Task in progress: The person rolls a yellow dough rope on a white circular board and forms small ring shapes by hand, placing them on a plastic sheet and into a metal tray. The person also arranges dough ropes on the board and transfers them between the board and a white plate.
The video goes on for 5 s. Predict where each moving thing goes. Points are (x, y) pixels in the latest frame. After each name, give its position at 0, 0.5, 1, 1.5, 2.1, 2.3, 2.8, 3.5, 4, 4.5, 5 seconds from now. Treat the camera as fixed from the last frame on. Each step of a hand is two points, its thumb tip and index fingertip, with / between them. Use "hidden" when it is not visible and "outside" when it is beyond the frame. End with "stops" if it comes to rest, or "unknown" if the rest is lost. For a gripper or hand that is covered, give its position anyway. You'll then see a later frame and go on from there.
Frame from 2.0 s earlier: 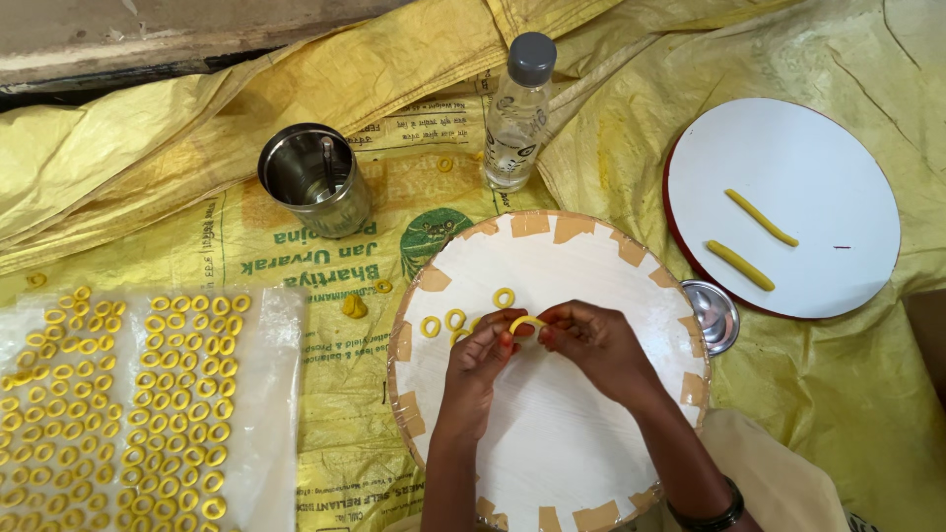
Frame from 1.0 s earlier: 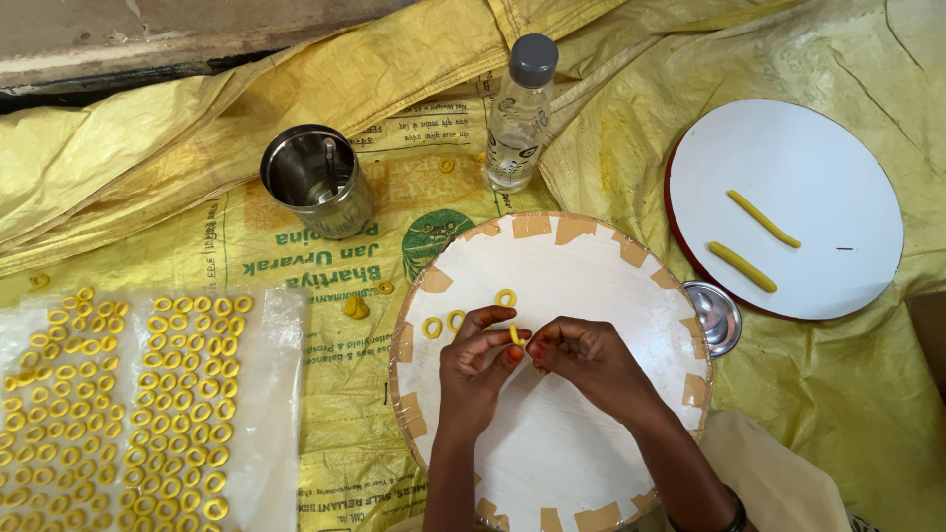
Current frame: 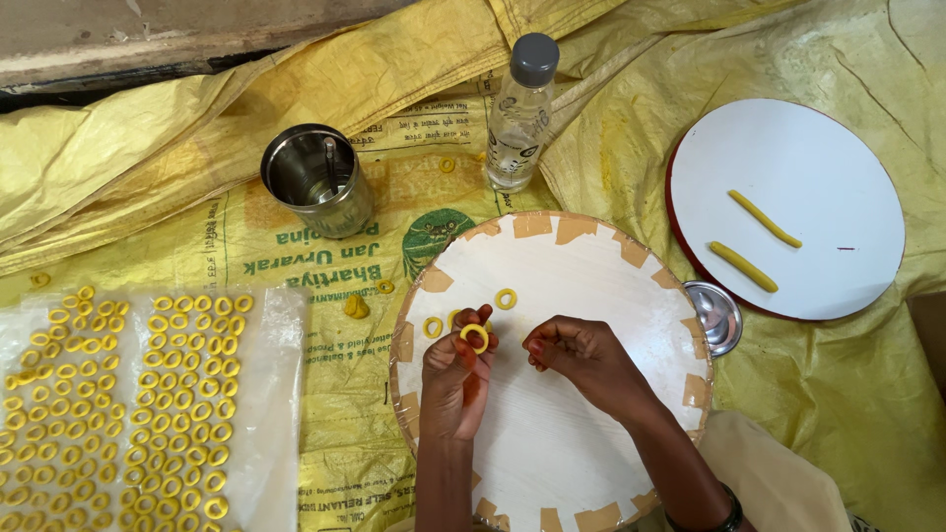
yellow dough ring: (475, 338) (477, 338) (469, 329) (477, 312) (476, 308) (478, 302) (524, 289) (508, 322) (424, 319) (288, 433) (244, 499)
left hand: (463, 347)/(474, 330) (476, 352)/(480, 349) (458, 339)/(473, 317) (454, 320)/(474, 307) (457, 314)/(475, 307) (457, 300)/(475, 299) (535, 297)/(531, 292) (517, 346)/(508, 325) (187, 429)/(181, 420) (241, 353)/(228, 340) (238, 358)/(232, 340)
right hand: (531, 349)/(525, 355) (533, 344)/(527, 350) (531, 343)/(525, 349) (536, 328)/(530, 334) (538, 329)/(531, 333) (536, 319)/(530, 326) (555, 265)/(521, 274) (532, 316)/(513, 311) (421, 323)/(415, 303) (292, 430)/(285, 424) (254, 480)/(248, 474)

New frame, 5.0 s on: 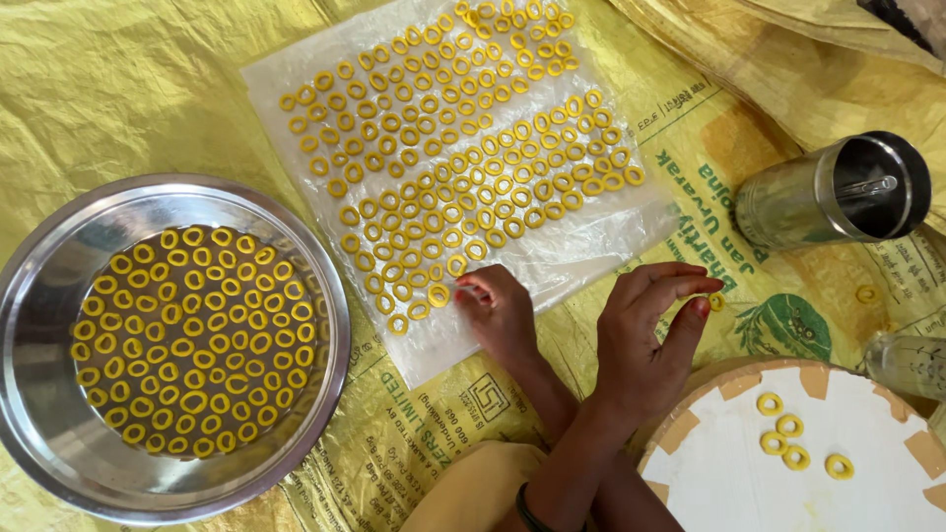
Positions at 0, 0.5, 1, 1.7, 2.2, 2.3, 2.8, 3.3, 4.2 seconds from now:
yellow dough ring: (840, 467) (840, 467) (840, 467) (840, 467) (813, 485) (815, 489) (560, 359) (465, 305) (459, 307)
yellow dough ring: (769, 403) (769, 403) (769, 403) (769, 403) (769, 403) (769, 403) (769, 403) (769, 403) (760, 439)
left hand: (701, 300)/(713, 281) (695, 304)/(711, 288) (699, 309)/(712, 292) (600, 351)/(600, 332) (455, 427)/(448, 373) (455, 428)/(443, 369) (459, 417)/(445, 362) (459, 414)/(445, 357) (441, 412)/(433, 361)
right hand: (457, 295)/(459, 286) (460, 300)/(461, 291) (480, 307)/(480, 295) (735, 507)/(738, 491) (814, 477)/(824, 473) (820, 484)/(831, 481) (553, 348)/(555, 336) (471, 289)/(475, 277) (747, 418)/(758, 404)

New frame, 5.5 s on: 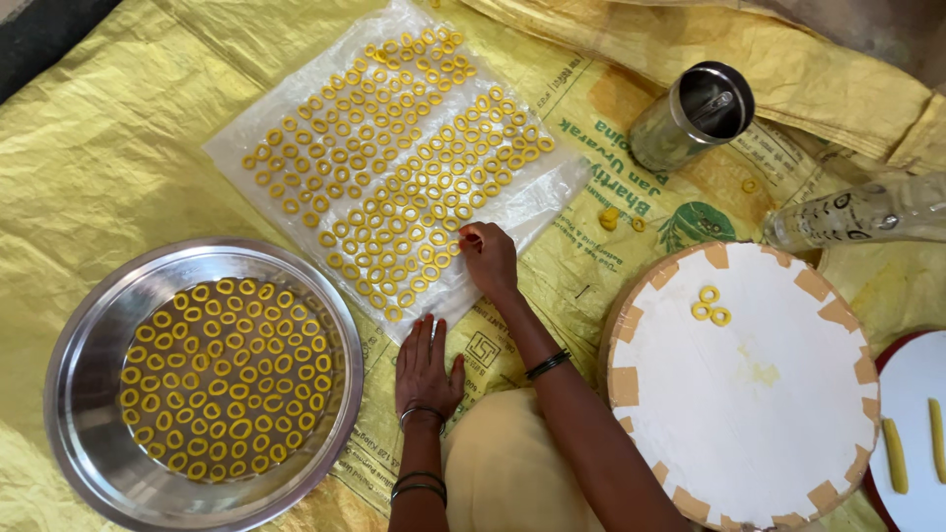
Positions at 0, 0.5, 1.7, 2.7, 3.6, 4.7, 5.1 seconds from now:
yellow dough ring: (708, 294) (671, 285) (465, 234) stops
yellow dough ring: (701, 310) (701, 310) (701, 310) (688, 313) (476, 224) stops
yellow dough ring: (720, 316) (720, 316) (720, 316) (720, 316) (720, 316) (678, 295) (502, 220)
right hand: (457, 237)/(459, 226) (659, 283)/(664, 272) (462, 223)/(465, 215) (694, 312)/(698, 299) (473, 212)/(475, 205) (678, 294)/(684, 285) (498, 209)/(500, 200)

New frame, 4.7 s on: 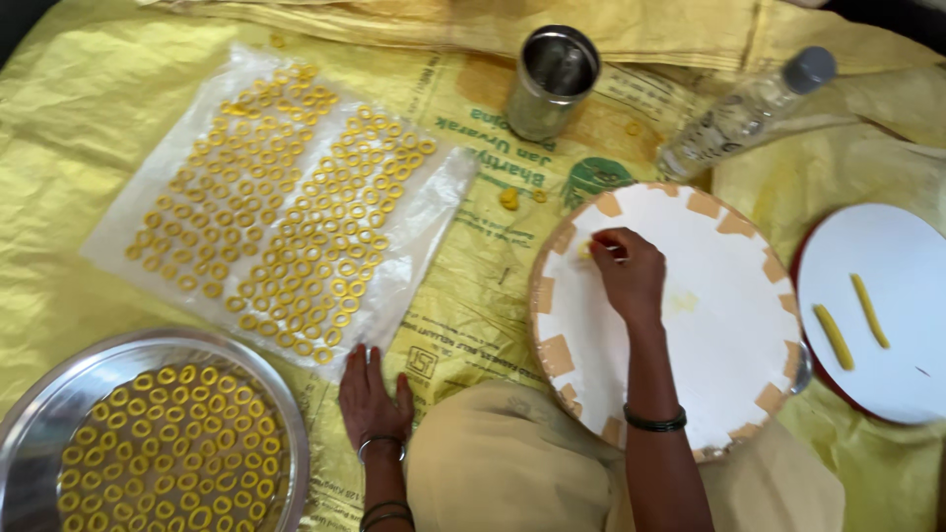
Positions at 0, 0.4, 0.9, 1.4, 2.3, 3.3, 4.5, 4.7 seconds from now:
yellow dough ring: (588, 248) (407, 227) (390, 224) (386, 231) stops
left hand: (400, 374)/(372, 346) (405, 372)/(375, 343) (404, 372)/(376, 343) (397, 373)/(369, 343) (402, 373)/(364, 349) (419, 371)/(377, 339) unknown
right hand: (591, 246)/(594, 237) (401, 218)/(402, 209) (385, 212)/(381, 199) (466, 303)/(470, 310) outside outside (854, 339)/(876, 327) (854, 333)/(865, 327)

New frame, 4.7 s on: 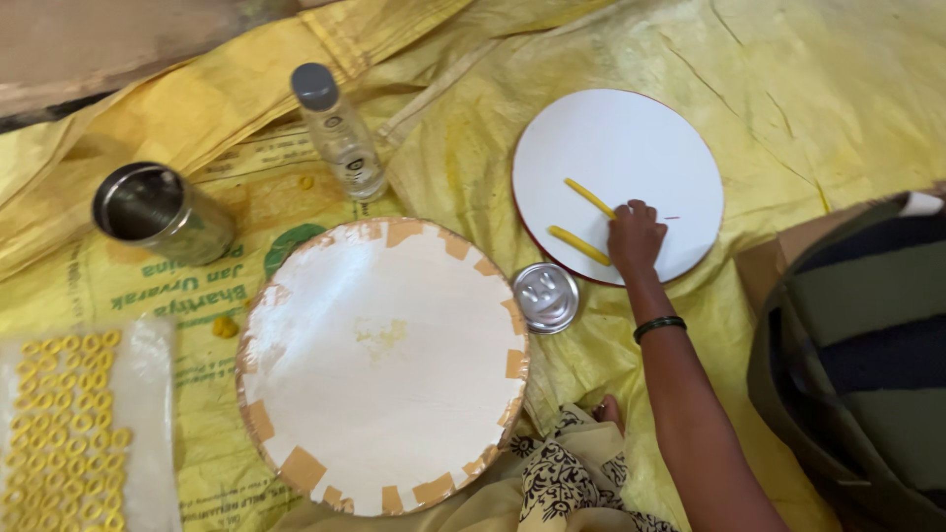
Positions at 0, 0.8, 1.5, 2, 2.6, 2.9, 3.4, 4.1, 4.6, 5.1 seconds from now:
long thin yellow dough rope: (594, 201) (404, 327) (369, 310) (427, 366) (363, 305) (405, 343) (381, 327) (417, 362) (378, 313) (417, 362)
right hand: (608, 216)/(614, 205) (441, 308)/(436, 294) (456, 310)/(452, 288) (459, 307)/(456, 288) (460, 307)/(456, 291) (463, 297)/(459, 282) (484, 277)/(493, 243) (490, 272)/(494, 249) stops

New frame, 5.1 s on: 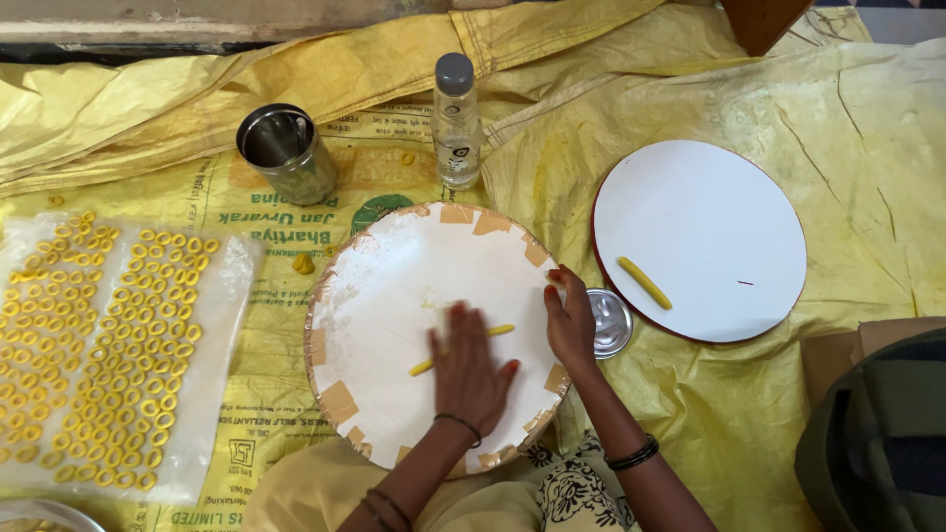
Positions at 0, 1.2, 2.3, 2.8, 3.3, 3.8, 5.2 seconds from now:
long thin yellow dough rope: (461, 346) (447, 312) (427, 275) (432, 324) (420, 278) (428, 324) (421, 302)
left hand: (518, 356)/(480, 308) (485, 290)/(448, 244) (432, 244)/(389, 208) (450, 341)/(417, 292) (424, 249)/(381, 213) (447, 342)/(415, 293) (477, 274)/(434, 234)
right hand: (550, 288)/(557, 269) (548, 293)/(558, 272) (548, 295)/(557, 274) (548, 294)/(557, 275) (543, 296)/(553, 276) (526, 301)/(540, 274) (525, 303)/(536, 276)

